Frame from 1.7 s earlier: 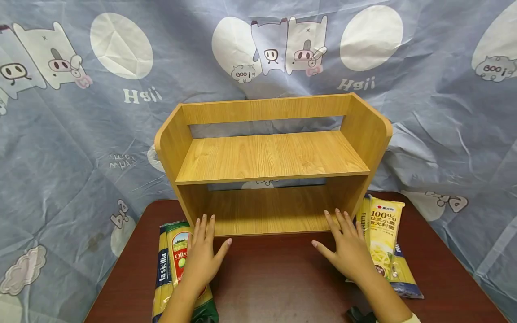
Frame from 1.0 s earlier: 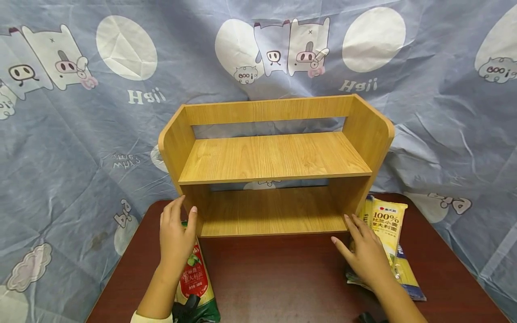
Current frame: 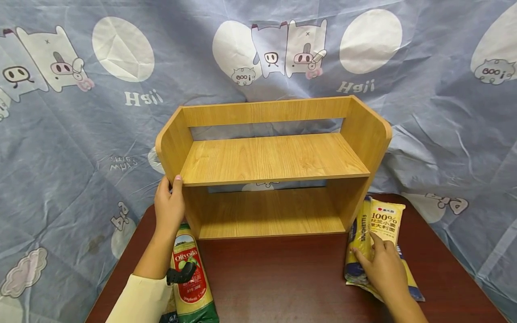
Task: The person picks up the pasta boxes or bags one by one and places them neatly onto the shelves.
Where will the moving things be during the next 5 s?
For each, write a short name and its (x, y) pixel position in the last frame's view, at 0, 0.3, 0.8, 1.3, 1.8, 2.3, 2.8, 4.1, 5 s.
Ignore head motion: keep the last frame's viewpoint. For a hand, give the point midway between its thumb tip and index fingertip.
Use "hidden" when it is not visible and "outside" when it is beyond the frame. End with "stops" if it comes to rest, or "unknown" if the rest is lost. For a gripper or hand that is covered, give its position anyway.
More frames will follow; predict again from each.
blue and yellow La Sicilia spaghetti pack: (359, 240) (359, 238) (359, 237) (359, 237) (364, 237) (366, 237) (373, 226) (393, 205) (402, 191)
right hand: (368, 241) (370, 243) (365, 254) (368, 254) (376, 249) (383, 242) (389, 238) (413, 227) (424, 217)

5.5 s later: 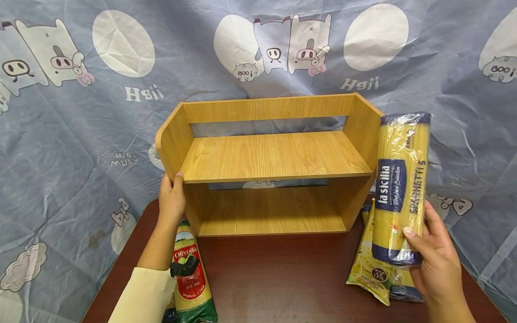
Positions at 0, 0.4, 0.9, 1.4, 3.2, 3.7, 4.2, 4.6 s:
blue and yellow La Sicilia spaghetti pack: (401, 188) (377, 190) (361, 194) (361, 189) (357, 169) (358, 169) (357, 167) (353, 162)
right hand: (421, 215) (402, 214) (387, 212) (388, 205) (393, 181) (392, 197) (385, 200) (381, 193)

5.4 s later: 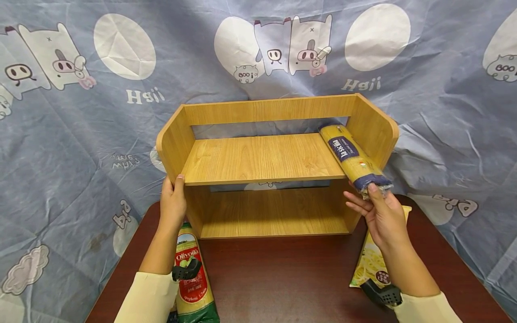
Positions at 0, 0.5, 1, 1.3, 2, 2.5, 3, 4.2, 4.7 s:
right hand: (374, 181) (372, 179) (375, 184) (379, 191) (390, 214) (397, 228) (402, 239) (397, 256) (392, 263)

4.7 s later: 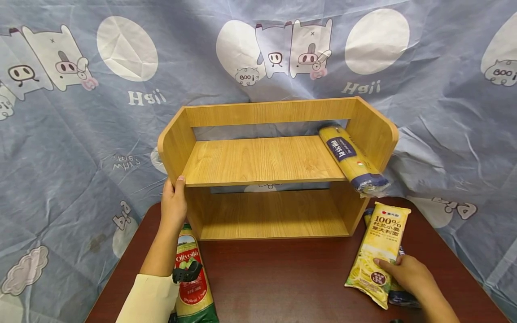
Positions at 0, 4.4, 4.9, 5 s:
yellow 100% durum wheat pasta bag: (379, 253) (394, 227) (400, 220) (402, 219)
right hand: (391, 265) (400, 235) unknown

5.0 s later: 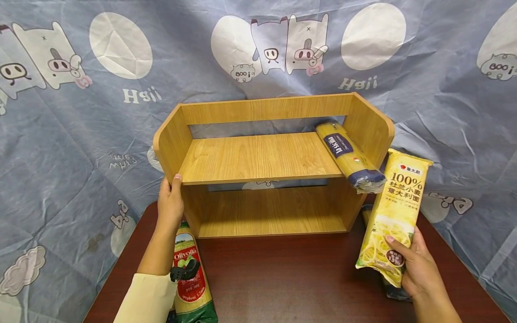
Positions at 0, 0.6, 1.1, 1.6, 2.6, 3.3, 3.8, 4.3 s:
yellow 100% durum wheat pasta bag: (398, 215) (406, 206) (415, 198) (411, 196) (381, 200) (354, 206) (338, 209) (332, 210)

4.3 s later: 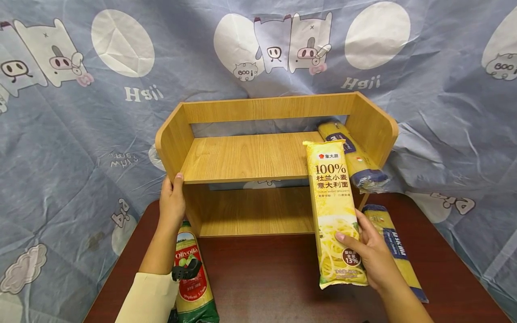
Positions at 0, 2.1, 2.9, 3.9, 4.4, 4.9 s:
yellow 100% durum wheat pasta bag: (334, 210) hidden (328, 174) (328, 172) (324, 164) (321, 157)

